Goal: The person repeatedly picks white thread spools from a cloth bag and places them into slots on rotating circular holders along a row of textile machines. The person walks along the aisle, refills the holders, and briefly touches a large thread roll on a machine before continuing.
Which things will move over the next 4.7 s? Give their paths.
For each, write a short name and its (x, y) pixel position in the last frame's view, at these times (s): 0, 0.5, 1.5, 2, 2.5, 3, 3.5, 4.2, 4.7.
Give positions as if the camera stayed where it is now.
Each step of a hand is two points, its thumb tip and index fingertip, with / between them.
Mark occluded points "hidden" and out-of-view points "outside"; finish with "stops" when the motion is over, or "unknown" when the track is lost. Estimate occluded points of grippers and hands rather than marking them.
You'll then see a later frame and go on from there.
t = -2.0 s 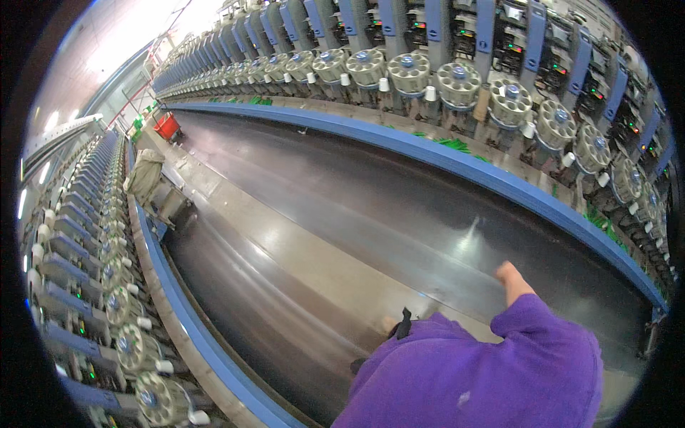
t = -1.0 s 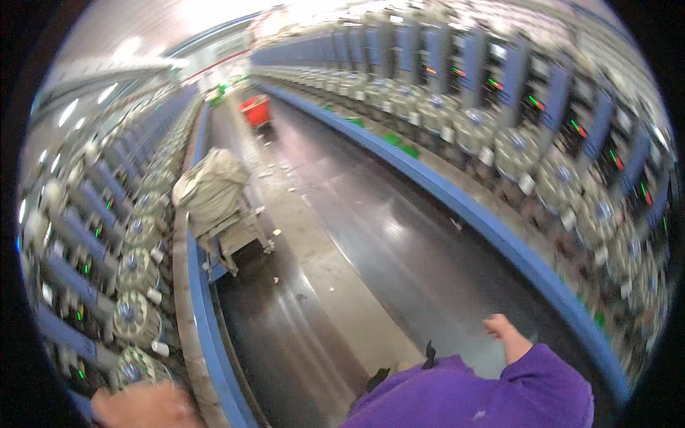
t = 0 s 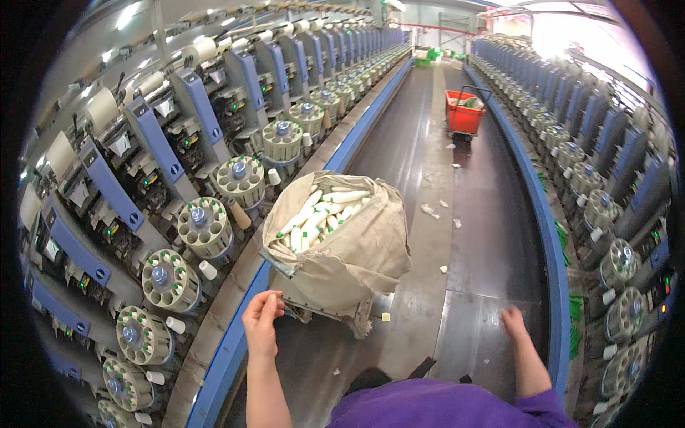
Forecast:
cart with beige cloth bag of spools: (335, 235) (333, 235) (336, 228) (324, 152) stops
bunch of white thread spools: hidden hidden hidden (308, 241) (358, 191) (352, 118) (331, 102) (325, 95) (323, 92)
left hand: (274, 298)/(282, 296) (344, 244)/(342, 252) (326, 259)/(309, 255) (315, 261)/(304, 258) (329, 182)/(333, 186) (332, 114)/(330, 113) (316, 98)/(312, 99) (315, 91)/(309, 95) (313, 89)/(308, 93)
right hand: (500, 315)/(499, 318) (370, 216)/(378, 217) (379, 209)/(367, 211) (327, 234)/(316, 233) (370, 191)/(364, 203) (382, 106)/(386, 111) (349, 96)/(345, 103) (336, 95)/(340, 97) (340, 82)/(338, 86)

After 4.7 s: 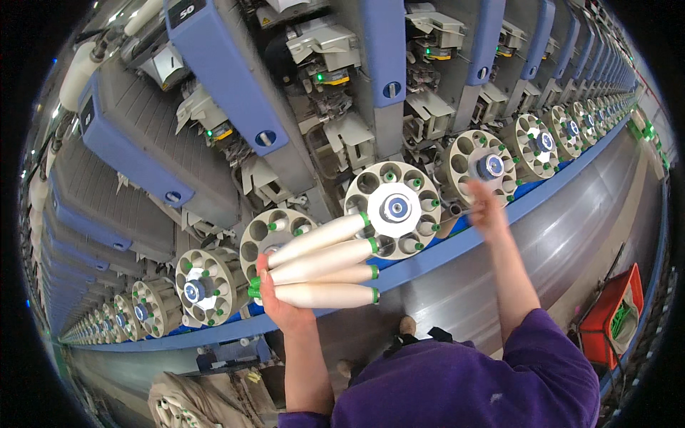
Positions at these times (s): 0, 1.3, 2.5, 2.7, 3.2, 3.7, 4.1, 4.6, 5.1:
bunch of white thread spools: (321, 267) (332, 279) (370, 267) (395, 299) (380, 324) (356, 234) (393, 223) (390, 218) (433, 181)
left hand: (259, 275)/(263, 252) (261, 262)/(291, 250) (371, 249)/(358, 241) (419, 253)/(412, 243) (360, 279)/(370, 282) (292, 212)/(310, 204) (327, 200)/(342, 193) (333, 194)/(344, 189) (409, 165)/(404, 161)
right hand: (478, 188)/(467, 193) (431, 242)/(426, 247) (444, 223)/(440, 233) (441, 207)/(436, 218) (400, 208)/(405, 205) (441, 248)/(442, 258) (467, 224)/(461, 200) (571, 204)/(567, 199) (551, 211)/(548, 215)

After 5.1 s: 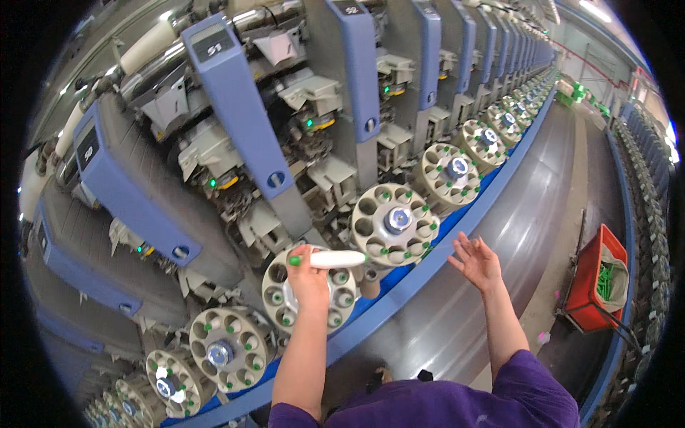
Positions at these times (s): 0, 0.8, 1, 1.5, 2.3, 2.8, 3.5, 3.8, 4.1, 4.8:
bunch of white thread spools: hidden hidden hidden hidden outside outside outside outside (170, 424) (179, 401)
left hand: (304, 252)/(300, 248) (342, 364)/(341, 356) (282, 421)/(278, 417) outside outside outside outside outside outside (157, 414)/(154, 401)
right hand: (473, 241)/(469, 248) (410, 208)/(415, 208) (406, 204)/(412, 197) (254, 405)/(251, 394) outside outside outside outside (183, 390)/(186, 393) (223, 298)/(222, 303)

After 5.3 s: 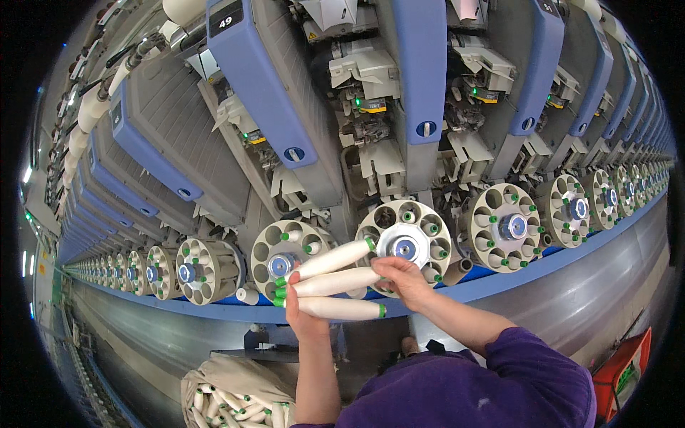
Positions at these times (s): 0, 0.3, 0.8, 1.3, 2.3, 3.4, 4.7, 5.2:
bunch of white thread spools: (332, 282) (330, 282) (328, 283) (328, 285) (349, 286) (334, 359) hidden hidden
bunch of white thread spools: hidden hidden hidden hidden hidden hidden (271, 409) (209, 390)
left hand: (287, 288)/(297, 272) (286, 289)/(296, 273) (283, 292)/(293, 275) (280, 296)/(291, 279) (295, 288)/(310, 273) (307, 325)/(315, 313) outside/(271, 425) (178, 386)/(186, 378)
right hand: (379, 264)/(374, 266) (469, 208)/(464, 214) (407, 242)/(411, 253) (460, 207)/(461, 214) (400, 259)/(398, 266) (365, 262)/(361, 249) (279, 401)/(272, 389) (232, 378)/(239, 391)

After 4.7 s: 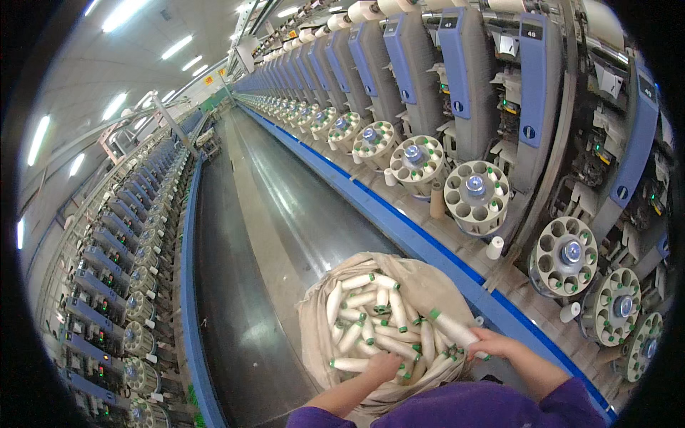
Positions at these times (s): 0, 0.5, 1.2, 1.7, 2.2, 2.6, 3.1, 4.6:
bunch of white thread spools: (430, 351) (476, 296) (539, 230) (540, 225) (546, 234) (560, 249) (551, 266) (551, 266)
left hand: (395, 366)/(396, 362) (447, 266)/(459, 266) (505, 212)/(512, 205) (506, 205)/(514, 199) (542, 229)/(540, 218) (579, 257)/(575, 267) (539, 261)/(541, 251) (546, 274)/(545, 275)
right hand: (469, 351)/(462, 336) (507, 302)/(486, 318) (556, 250)/(547, 262) (592, 247)/(583, 243) (609, 254)/(601, 260) (615, 228)/(609, 240) (579, 261)/(579, 256) (583, 250)/(580, 251)

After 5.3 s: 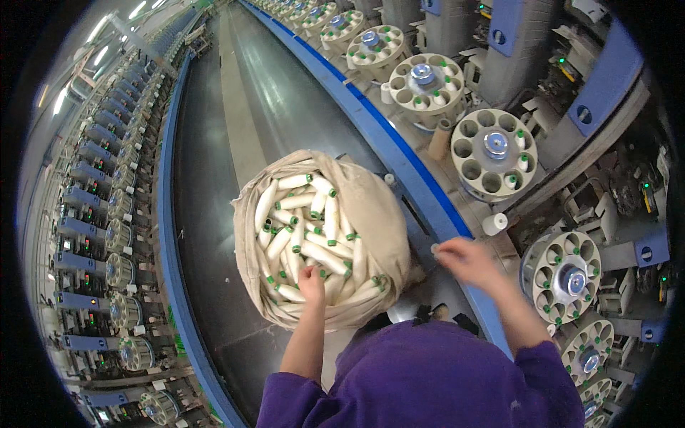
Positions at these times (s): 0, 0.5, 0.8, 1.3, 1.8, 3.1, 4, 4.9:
cart with beige cloth bag of spools: (319, 238) (322, 235) (321, 234) (311, 226) stops
bunch of white thread spools: (326, 259) (334, 270) (329, 283) (314, 254) (294, 304) (315, 298) (479, 151) (458, 162)
left hand: (320, 265)/(320, 265) (310, 256)/(315, 259) (315, 276)/(315, 278) (317, 241)/(320, 235) (265, 286)/(277, 288) (290, 265)/(303, 268) (443, 109)/(455, 98) (441, 121)/(455, 117)
right hand: (446, 260)/(444, 252) (385, 252)/(385, 233) (374, 256)/(384, 233) (428, 213)/(420, 209) (354, 244)/(355, 237) (331, 273)/(320, 282) (566, 195)/(549, 188) (576, 264)/(575, 256)

